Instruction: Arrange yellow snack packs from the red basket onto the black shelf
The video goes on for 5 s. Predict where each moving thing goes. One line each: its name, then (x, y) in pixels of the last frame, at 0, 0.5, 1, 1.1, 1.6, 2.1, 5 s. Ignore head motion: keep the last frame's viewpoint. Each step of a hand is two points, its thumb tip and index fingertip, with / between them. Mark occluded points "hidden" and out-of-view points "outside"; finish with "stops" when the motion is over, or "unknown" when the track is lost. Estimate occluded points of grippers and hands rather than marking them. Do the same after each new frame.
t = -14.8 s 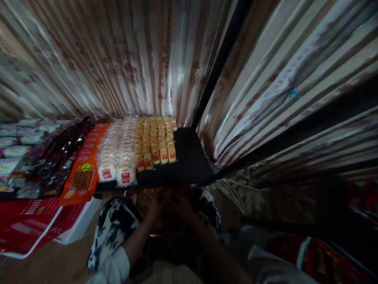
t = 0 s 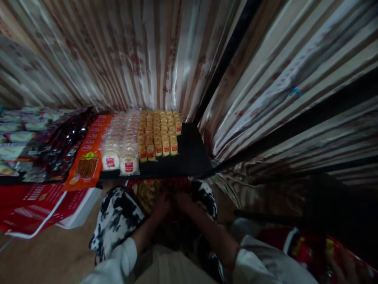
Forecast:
yellow snack pack: hidden hidden (170, 183) (169, 182) (176, 178) (187, 180) (180, 132)

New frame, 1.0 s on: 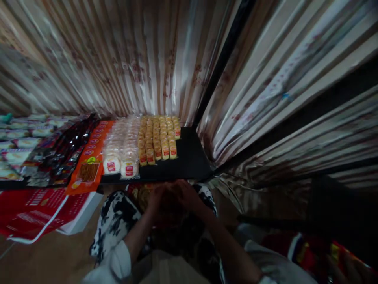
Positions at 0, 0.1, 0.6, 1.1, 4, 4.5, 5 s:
yellow snack pack: (169, 187) (169, 186) (175, 181) (185, 183) (178, 136) stops
left hand: (164, 186)/(166, 186) (164, 186)/(166, 186) (169, 182)/(167, 175) (178, 182)/(177, 178) (173, 197)/(178, 193) unknown
right hand: (180, 195)/(173, 187) (181, 194)/(173, 185) (185, 186)/(179, 177) (192, 176)/(188, 175) (176, 191)/(173, 193) unknown

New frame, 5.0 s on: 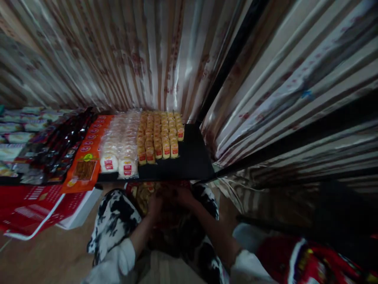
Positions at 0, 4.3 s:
left hand: (161, 196)/(165, 192) (169, 210)/(171, 202)
right hand: (172, 197)/(168, 188) (171, 199)/(172, 201)

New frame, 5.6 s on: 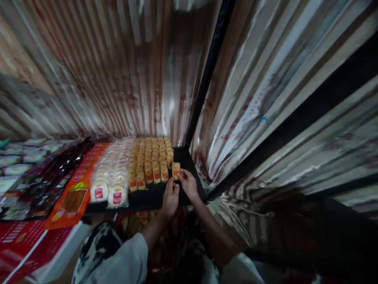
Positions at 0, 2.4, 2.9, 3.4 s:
yellow snack pack: hidden hidden (162, 228) (161, 218)
left hand: (177, 185)/(175, 178) (168, 259)/(172, 254) unknown

